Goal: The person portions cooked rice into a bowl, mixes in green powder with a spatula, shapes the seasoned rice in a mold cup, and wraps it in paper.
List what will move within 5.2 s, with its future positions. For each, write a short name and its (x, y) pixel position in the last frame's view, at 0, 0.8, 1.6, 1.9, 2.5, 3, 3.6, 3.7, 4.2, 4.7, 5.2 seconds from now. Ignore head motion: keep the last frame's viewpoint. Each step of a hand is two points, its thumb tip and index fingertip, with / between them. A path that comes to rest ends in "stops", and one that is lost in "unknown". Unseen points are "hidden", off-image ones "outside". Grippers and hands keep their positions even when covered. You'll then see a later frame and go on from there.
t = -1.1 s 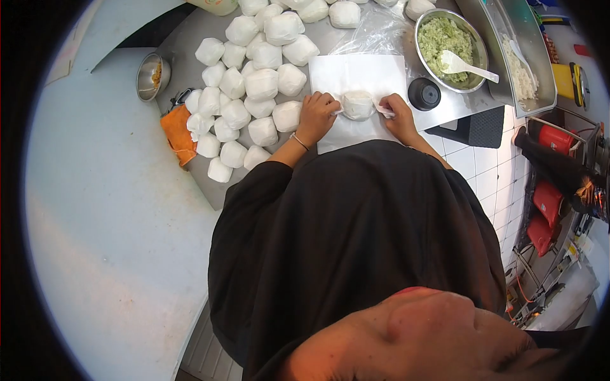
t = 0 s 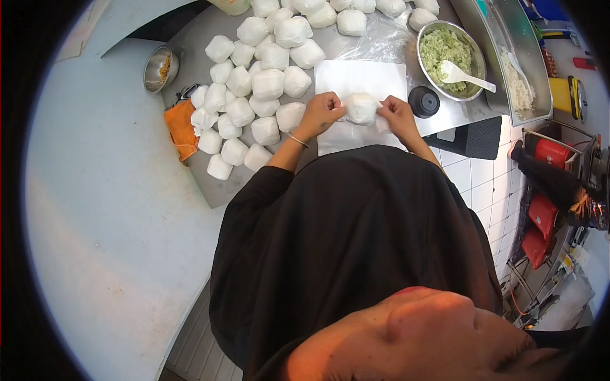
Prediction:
paper-wrapped rice ball: (360, 108) (359, 112) (348, 106) (367, 101) (387, 33) (393, 27) stops
black mold cup: (423, 101) (423, 101) (423, 101) (423, 101) (423, 101) (423, 101) (416, 98) (410, 94) (433, 92) (404, 68) (414, 52)
white plastic rice spatula: (463, 76) (463, 76) (463, 76) (463, 76) (471, 74) (475, 68) (470, 49) (470, 45) (456, 73) (475, 54) (457, 66)
left hand: (346, 110)/(339, 109) (355, 101)/(365, 104) (348, 96)/(357, 100) (356, 95)/(359, 99) (387, 25)/(376, 31) (435, 80)/(429, 64) (434, 100)/(417, 82) (419, 88)/(419, 83) (428, 75)/(452, 83) (394, 61)/(405, 54) (405, 47)/(412, 40)
right hand: (378, 109)/(384, 112) (367, 116)/(378, 118) (366, 112)/(365, 101) (368, 117)/(367, 109) (473, 79)/(479, 73) (481, 82)/(487, 79) (481, 72)/(479, 61) (482, 67)/(478, 53) (468, 95)/(463, 76) (485, 73)/(486, 70) (464, 84)/(463, 80)

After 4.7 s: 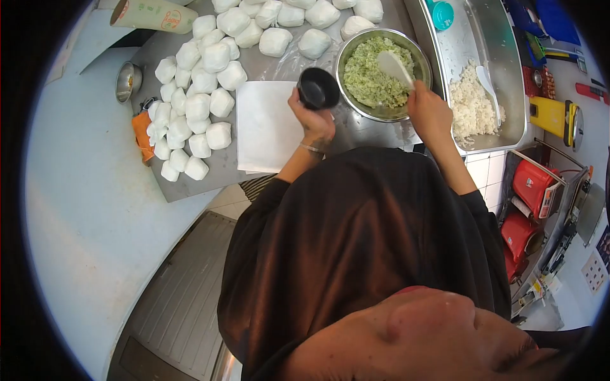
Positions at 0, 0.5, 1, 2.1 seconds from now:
black mold cup: (318, 89) (333, 71) (333, 67) (355, 66)
white plastic rice spatula: (398, 71) (377, 86) (377, 91) (401, 81)
left hand: (292, 89)/(309, 78) (304, 72)/(321, 60) (303, 71)/(321, 56) (342, 50)/(371, 55)
right hand: (411, 94)/(415, 90) (385, 106)/(387, 102) (382, 104)/(376, 101) (413, 98)/(402, 101)

